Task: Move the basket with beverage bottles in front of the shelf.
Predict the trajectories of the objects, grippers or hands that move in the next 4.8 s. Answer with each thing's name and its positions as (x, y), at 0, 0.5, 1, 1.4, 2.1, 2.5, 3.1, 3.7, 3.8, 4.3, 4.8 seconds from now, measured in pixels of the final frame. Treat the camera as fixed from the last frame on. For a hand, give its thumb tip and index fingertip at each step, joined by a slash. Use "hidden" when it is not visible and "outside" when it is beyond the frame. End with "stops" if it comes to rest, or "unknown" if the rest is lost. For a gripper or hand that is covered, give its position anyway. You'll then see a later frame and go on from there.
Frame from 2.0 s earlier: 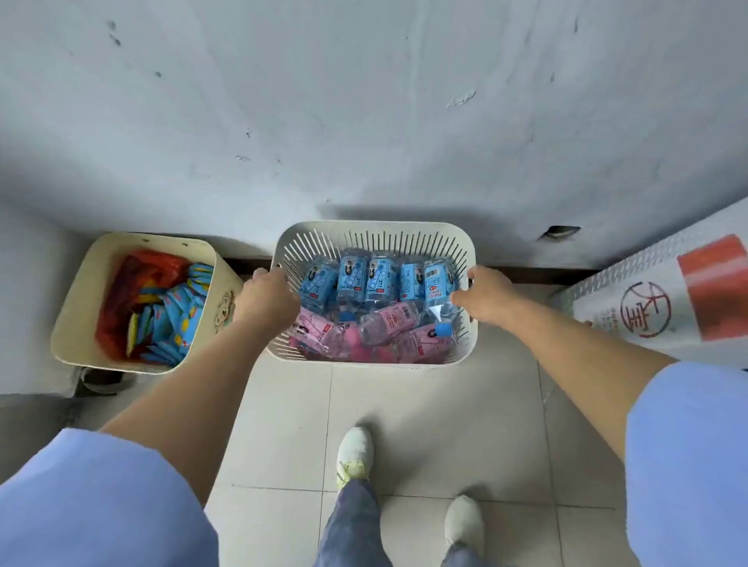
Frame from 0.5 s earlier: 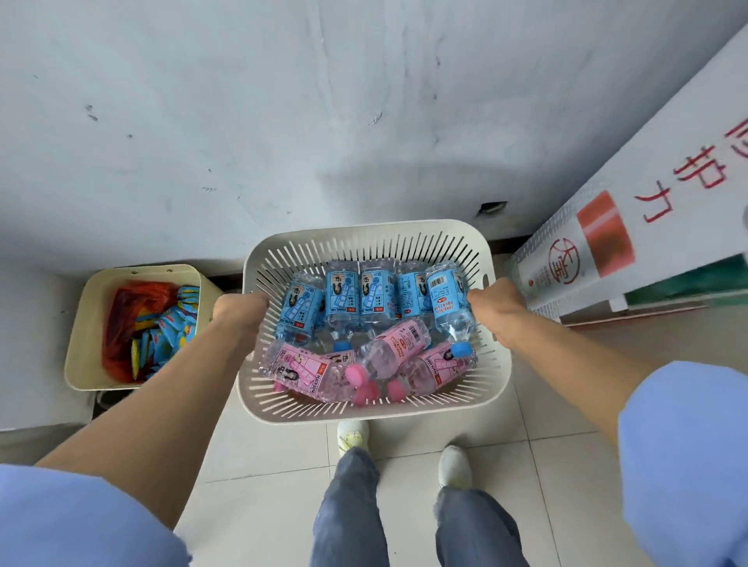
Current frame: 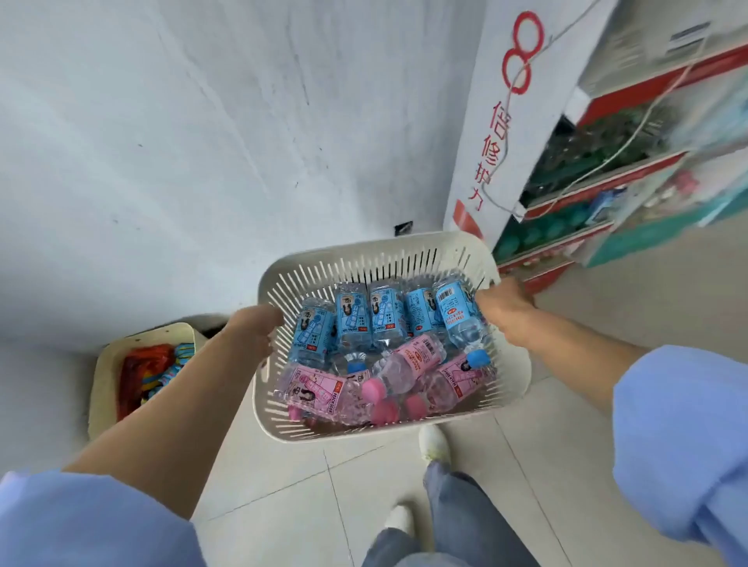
white slotted plastic basket: (389, 337) (686, 499) outside outside outside outside outside outside outside outside outside
left hand: (281, 326)/(278, 329) (532, 379)/(538, 387) outside outside outside outside outside outside outside outside outside
right hand: (485, 301)/(485, 301) outside outside outside outside outside outside outside outside outside outside

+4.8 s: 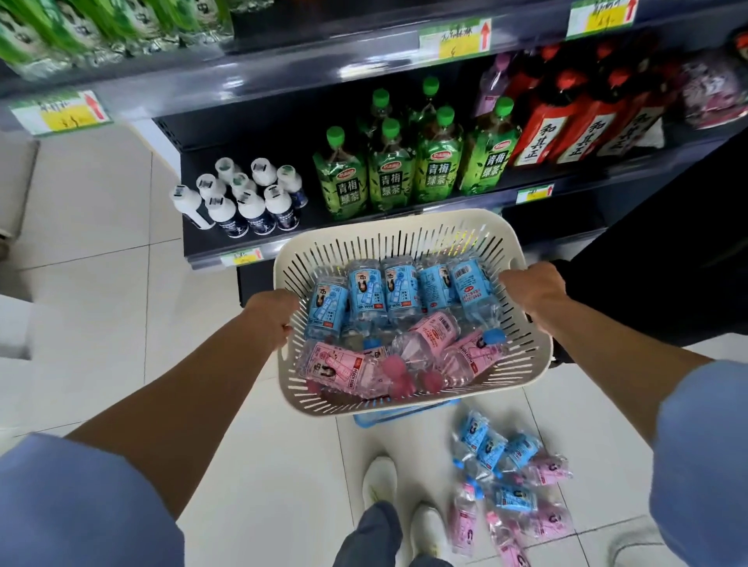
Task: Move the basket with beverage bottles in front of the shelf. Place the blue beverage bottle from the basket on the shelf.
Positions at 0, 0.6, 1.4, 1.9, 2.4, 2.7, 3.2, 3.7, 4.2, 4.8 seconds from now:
white slotted plastic basket: (409, 313) (398, 303) stops
blue-label beverage bottle: (475, 292) (475, 292) (475, 292) (475, 292) (476, 297) (473, 286) (476, 11) outside outside outside
left hand: (299, 311)/(296, 311) (308, 279)/(316, 285) (351, 243)/(364, 240) (407, 272)/(414, 270) (390, 280)/(401, 276) (398, 262)/(410, 261) outside unknown
right hand: (507, 278)/(517, 285) (494, 263)/(496, 233) (481, 269)/(488, 252) (489, 301)/(498, 297) (483, 334)/(501, 296) (490, 268)/(510, 251) unknown

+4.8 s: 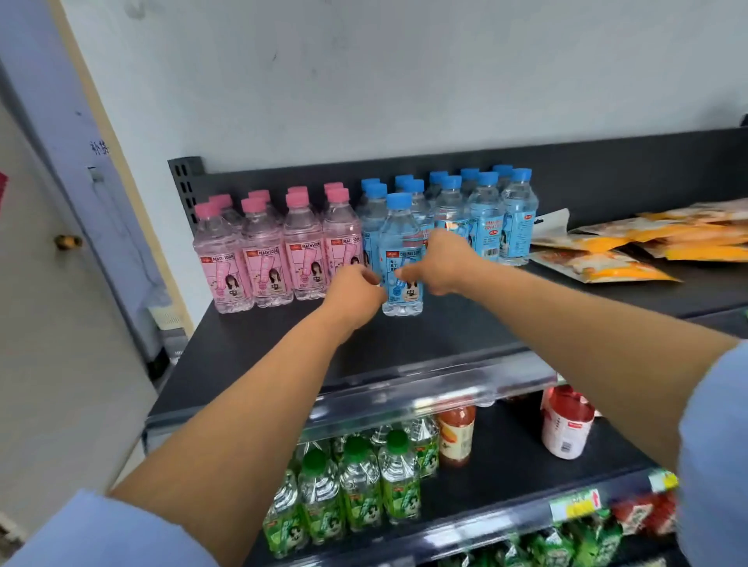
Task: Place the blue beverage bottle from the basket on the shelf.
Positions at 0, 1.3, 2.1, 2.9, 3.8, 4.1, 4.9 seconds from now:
blue-label beverage bottle: (402, 260) hidden hidden hidden hidden hidden (379, 242)
left hand: (383, 293)/(382, 283) outside outside outside outside outside outside
right hand: (396, 273)/(422, 270) outside outside outside outside outside outside

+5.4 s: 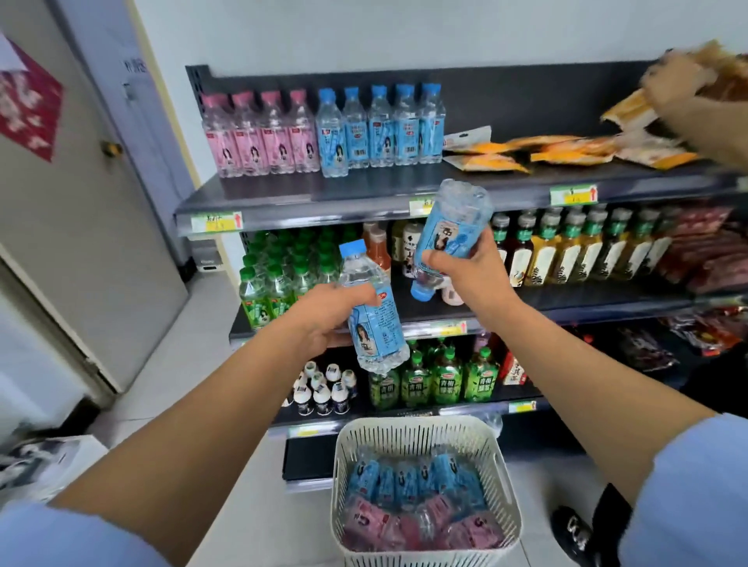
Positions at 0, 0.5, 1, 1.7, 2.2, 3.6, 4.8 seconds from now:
blue-label beverage bottle: (449, 235) (417, 231) (384, 161) (400, 137) (384, 127) (369, 143) (357, 134)
blue-label beverage bottle: (373, 311) (347, 277) (308, 210) (346, 182) (336, 149) (309, 146) (315, 148)
left hand: (378, 303)/(373, 299) (358, 273)/(353, 266) (333, 219)/(331, 212) (352, 192)/(345, 186) (342, 164)/(335, 151) (318, 174)/(319, 167) (320, 179)/(322, 164)
right hand: (426, 259)/(449, 229) (410, 229)/(409, 237) (375, 155)/(404, 149) (402, 99)/(440, 96) (362, 105)/(384, 79) (363, 162)/(370, 149) (367, 147)/(380, 134)

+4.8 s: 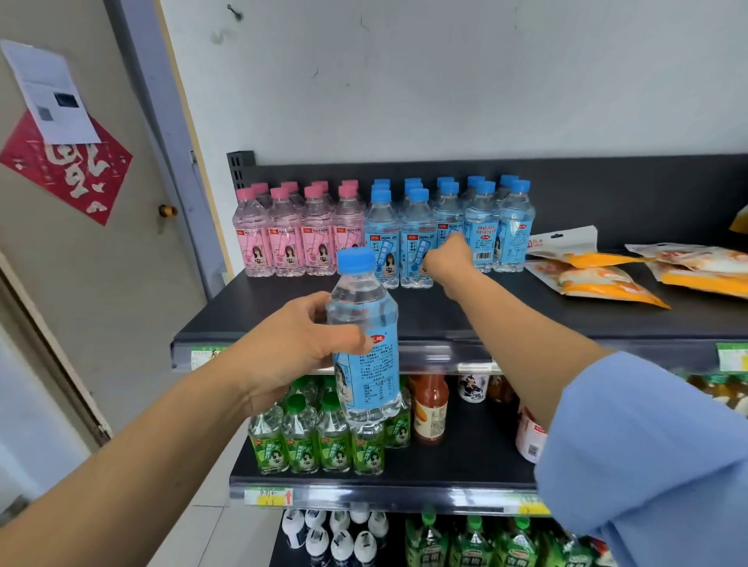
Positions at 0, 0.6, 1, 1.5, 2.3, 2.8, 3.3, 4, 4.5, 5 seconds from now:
blue-label beverage bottle: (363, 339) (433, 325) (471, 324) (490, 248) (453, 243) (454, 240) stops
left hand: (367, 351)/(371, 320) (458, 335)/(458, 314) (538, 337)/(478, 314) (457, 310)/(464, 296) (403, 320)/(412, 312) (408, 329)/(420, 322) (487, 467)/(497, 474) outside outside outside
right hand: (430, 261)/(447, 242) (416, 186)/(416, 232) (466, 244)/(519, 262) (491, 192)/(508, 191) (449, 233)/(478, 213) (474, 252)/(471, 245) (488, 404)/(479, 405) outside outside outside

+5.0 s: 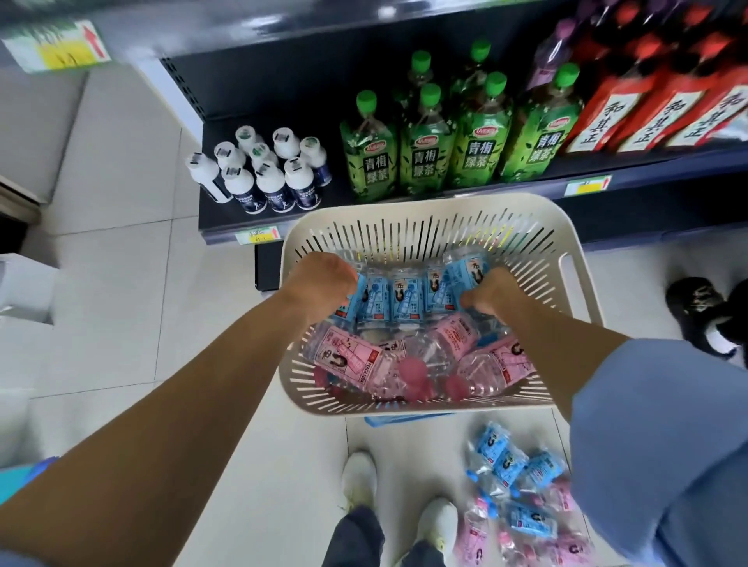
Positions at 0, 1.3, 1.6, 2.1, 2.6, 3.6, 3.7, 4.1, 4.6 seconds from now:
blue-label beverage bottle: (472, 282) (436, 217) (447, 195) hidden hidden hidden hidden hidden hidden
blue-label beverage bottle: (346, 298) (350, 289) (364, 267) outside hidden hidden hidden hidden hidden
left hand: (347, 277)/(353, 278) (367, 299)/(350, 297) (383, 264)/(342, 213) unknown
right hand: (464, 303)/(478, 299) (429, 255)/(459, 212) (430, 240)/(460, 182) unknown

